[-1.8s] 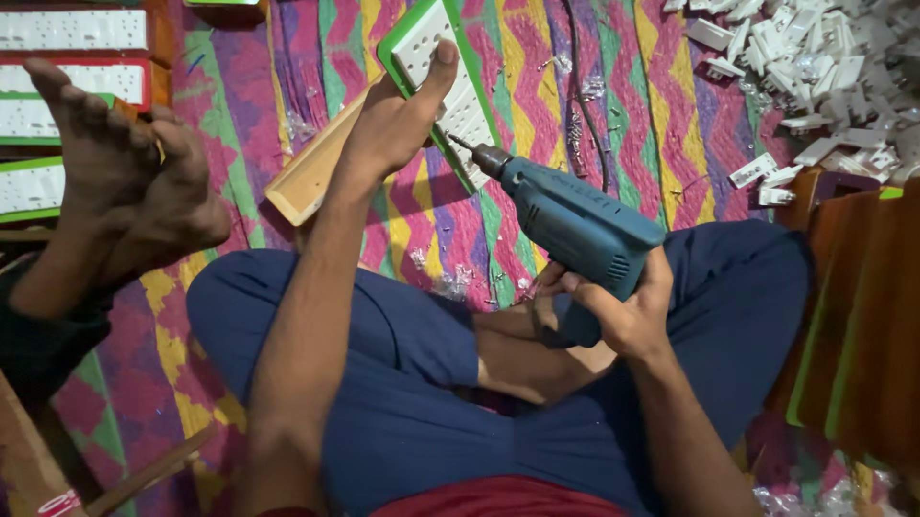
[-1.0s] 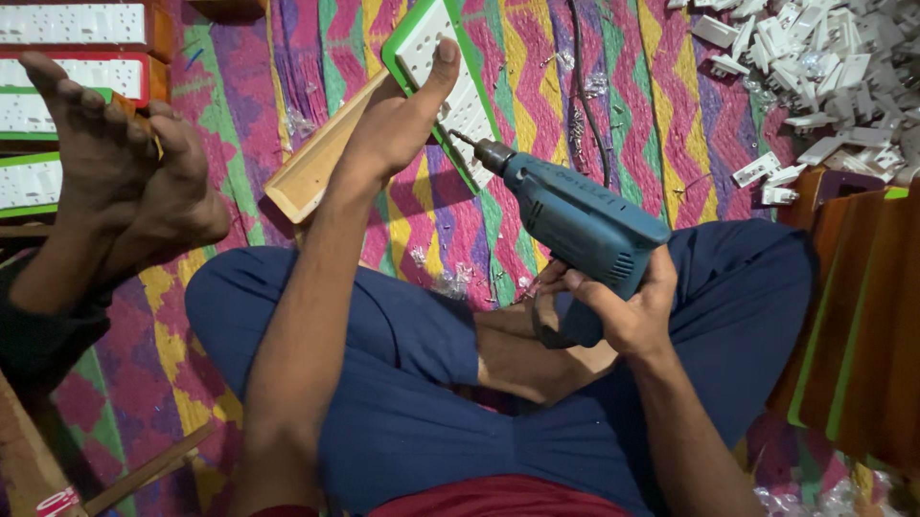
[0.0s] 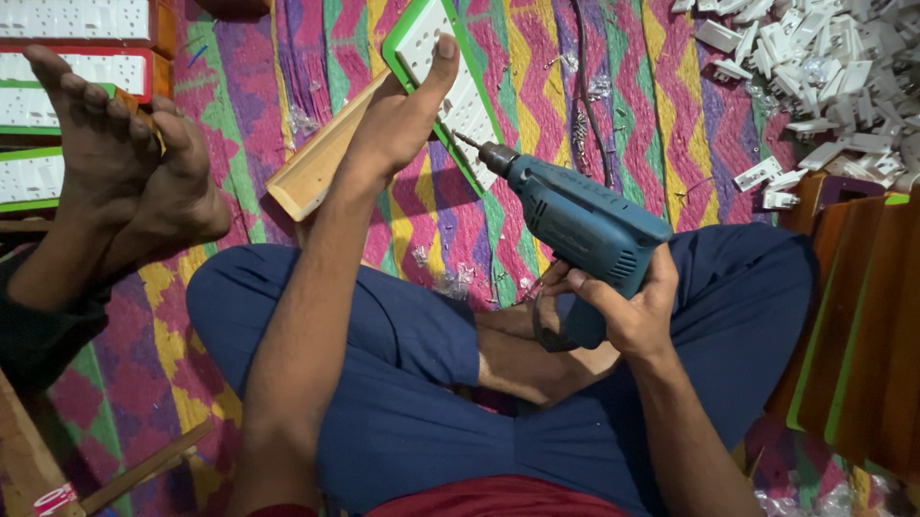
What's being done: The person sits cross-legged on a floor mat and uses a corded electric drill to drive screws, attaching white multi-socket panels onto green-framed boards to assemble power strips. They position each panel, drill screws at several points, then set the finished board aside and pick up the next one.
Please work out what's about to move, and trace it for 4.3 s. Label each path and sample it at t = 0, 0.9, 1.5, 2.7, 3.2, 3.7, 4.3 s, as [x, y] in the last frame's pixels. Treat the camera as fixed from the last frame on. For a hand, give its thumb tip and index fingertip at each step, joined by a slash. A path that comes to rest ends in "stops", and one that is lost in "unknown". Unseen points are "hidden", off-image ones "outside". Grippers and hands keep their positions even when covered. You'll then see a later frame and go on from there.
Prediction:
blue corded electric drill: [584, 225] [586, 240] [666, 266] [675, 285] [675, 292] [670, 296] [658, 309]
green-framed white socket panel: [444, 86] [448, 98] [522, 128] [554, 180] [554, 181] [551, 185] [539, 196]
left hand: [446, 53]/[431, 47] [452, 64]/[443, 72] [538, 88]/[522, 93] [570, 192]/[549, 169] [569, 195]/[542, 175] [567, 197]/[538, 178] [557, 206]/[525, 176]
right hand: [579, 276]/[593, 223] [577, 287]/[594, 240] [647, 318]/[676, 265] [673, 306]/[699, 256] [675, 310]/[699, 263] [670, 317]/[700, 277] [664, 339]/[685, 298]

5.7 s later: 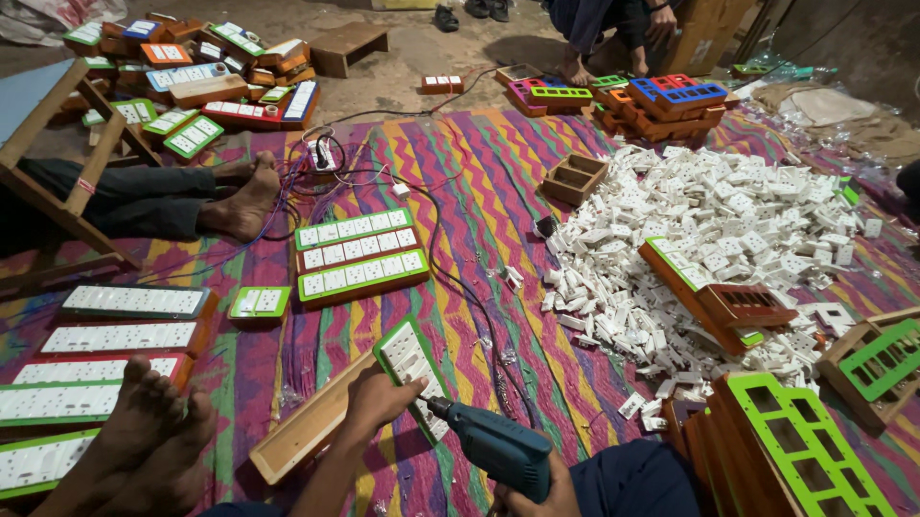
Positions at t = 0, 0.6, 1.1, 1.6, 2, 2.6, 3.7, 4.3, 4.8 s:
blue corded electric drill: [500, 447] [505, 447] [498, 422] [511, 405] [514, 405] [515, 411] [497, 414] [499, 416] [500, 399]
green-framed white socket panel: [415, 378] [416, 376] [405, 361] [407, 352] [414, 350] [415, 356] [407, 349] [410, 350] [410, 334]
left hand: [424, 384]/[411, 380] [428, 384]/[413, 370] [415, 363]/[406, 352] [424, 356]/[420, 349] [426, 350]/[425, 344] [427, 347]/[422, 346] [427, 354]/[419, 358] [429, 349]/[424, 348] [427, 335]/[419, 331]
right hand: [507, 488]/[514, 428] [508, 489]/[514, 448] [497, 464]/[503, 429] [508, 441]/[516, 408] [513, 441]/[521, 412] [511, 443]/[520, 419] [497, 448]/[504, 412] [497, 450]/[504, 420] [494, 438]/[506, 409]

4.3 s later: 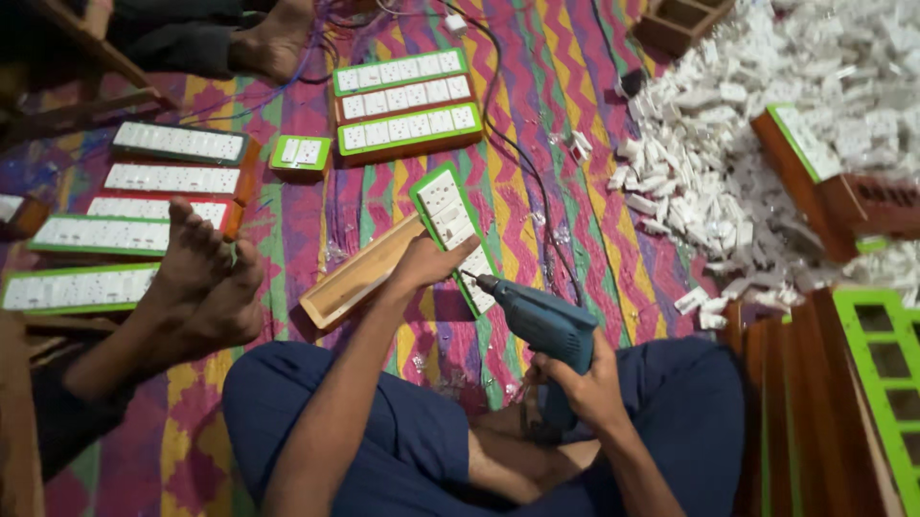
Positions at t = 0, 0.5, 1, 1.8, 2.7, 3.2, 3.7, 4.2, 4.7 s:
blue corded electric drill: [549, 325] [551, 300] [529, 303] [547, 317] [528, 323] [563, 318] [558, 317] stops
green-framed white socket panel: [456, 238] [456, 222] [447, 219] [442, 234] stops
left hand: [476, 240]/[470, 237] [476, 225]/[466, 218] [461, 222]/[449, 225] [466, 245]/[456, 237] [453, 241]/[451, 226] [464, 240]/[463, 223] [462, 241]/[459, 223] [458, 238]/[455, 219] [456, 235]/[454, 234]
right hand: [543, 359]/[555, 328] [539, 340]/[555, 311] [522, 339]/[531, 326] [546, 348]/[556, 313] [523, 357]/[535, 330] [554, 350]/[566, 320] [549, 347]/[557, 322] stops

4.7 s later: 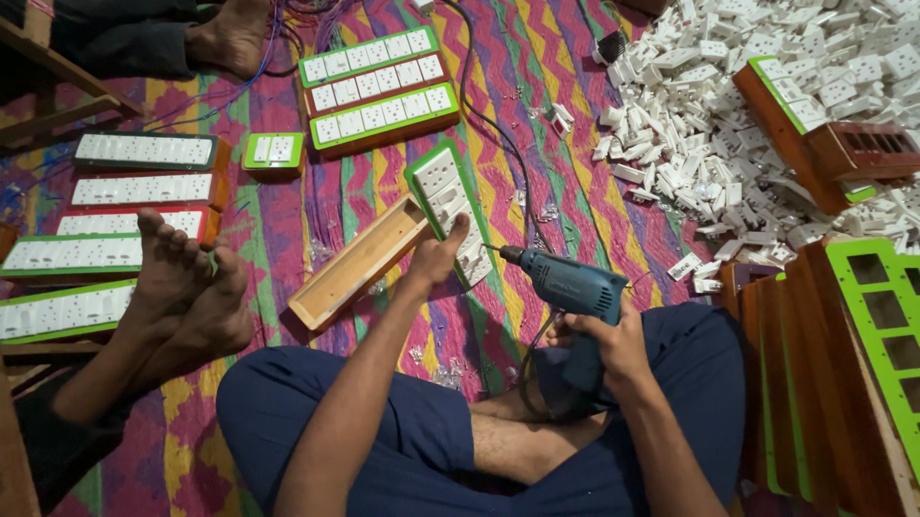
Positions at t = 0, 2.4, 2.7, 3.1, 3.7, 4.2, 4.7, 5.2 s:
blue corded electric drill: [575, 286] hidden [538, 286] [555, 284] [571, 281] [567, 290] [549, 302] [554, 293]
green-framed white socket panel: [451, 214] [438, 198] [441, 230] [458, 232] [468, 237] [496, 236] [480, 234] [481, 234]
left hand: [465, 216]/[460, 215] [449, 191]/[451, 206] [452, 204]/[445, 223] [463, 216]/[450, 228] [471, 223]/[467, 249] [484, 219]/[483, 237] [468, 213]/[466, 245] [465, 214]/[462, 241]

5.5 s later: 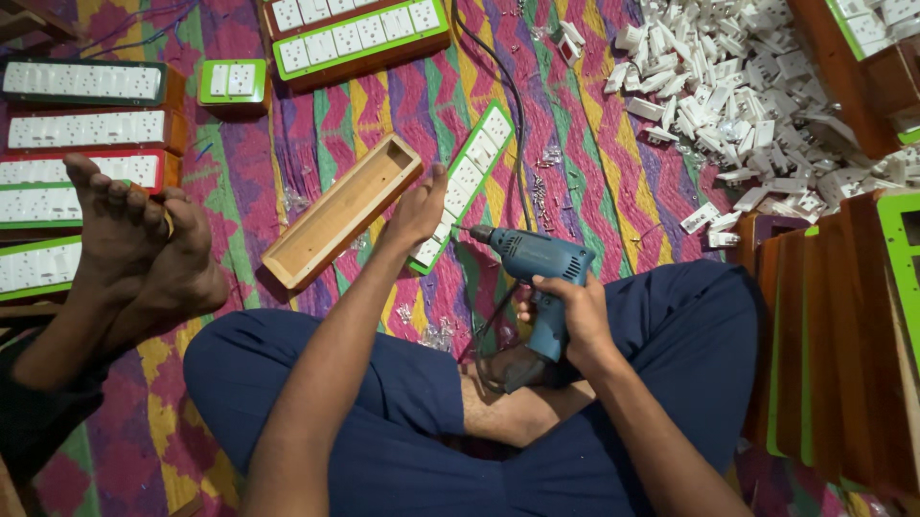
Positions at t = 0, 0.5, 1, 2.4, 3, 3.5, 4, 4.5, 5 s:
blue corded electric drill: [546, 260] [547, 260] [567, 248] [560, 244] [560, 243] [569, 253] [567, 249] [562, 252] [560, 257]
green-framed white socket panel: [463, 185] [465, 186] [485, 197] [489, 196] [489, 196] [463, 184] stops
left hand: [443, 163]/[444, 193] [446, 166]/[443, 192] [468, 218]/[447, 212] [491, 257]/[453, 223] [483, 254]/[457, 225] [455, 216]/[455, 218] [458, 212]/[456, 204] [460, 214]/[454, 201] [456, 210]/[451, 214]
right hand: [539, 280]/[541, 267] [540, 279]/[541, 267] [563, 265]/[563, 261] [556, 258]/[553, 257] [557, 259]/[556, 256] [560, 276]/[565, 254] [558, 273]/[561, 256] [552, 276]/[564, 251] [548, 280]/[563, 260]

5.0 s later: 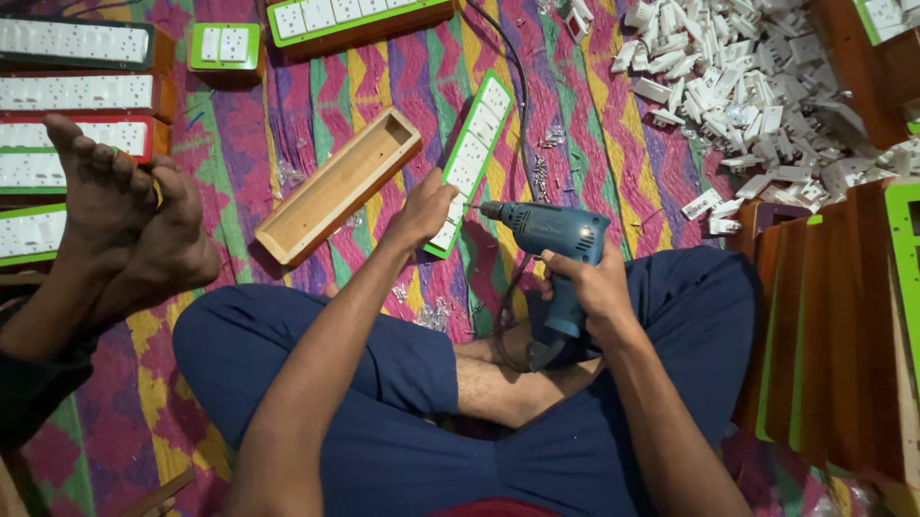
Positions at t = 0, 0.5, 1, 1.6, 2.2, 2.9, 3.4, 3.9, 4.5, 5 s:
blue corded electric drill: [559, 234] [580, 231] [570, 229] [569, 228] [570, 240] [567, 238] [545, 238] [548, 246] [556, 241] [553, 240]
green-framed white socket panel: [469, 164] [476, 162] [479, 156] [483, 159] [478, 168] [479, 162] [472, 145] [476, 146] [466, 153] [467, 155]
left hand: [455, 185]/[450, 189] [462, 212]/[444, 190] [468, 207]/[449, 184] [463, 205]/[452, 184] [461, 218]/[451, 193] [458, 213]/[455, 199] [443, 197]/[434, 187] [448, 196]/[436, 183] [448, 212]/[424, 179] [451, 214]/[429, 179]
right hand: [546, 257]/[562, 237] [568, 259]/[581, 228] [560, 255]/[567, 232] [562, 257]/[564, 238] [564, 270]/[573, 240] [558, 263]/[567, 236] [539, 258]/[544, 243] [538, 259]/[532, 258] [551, 258]/[548, 247] [547, 254]/[546, 242]

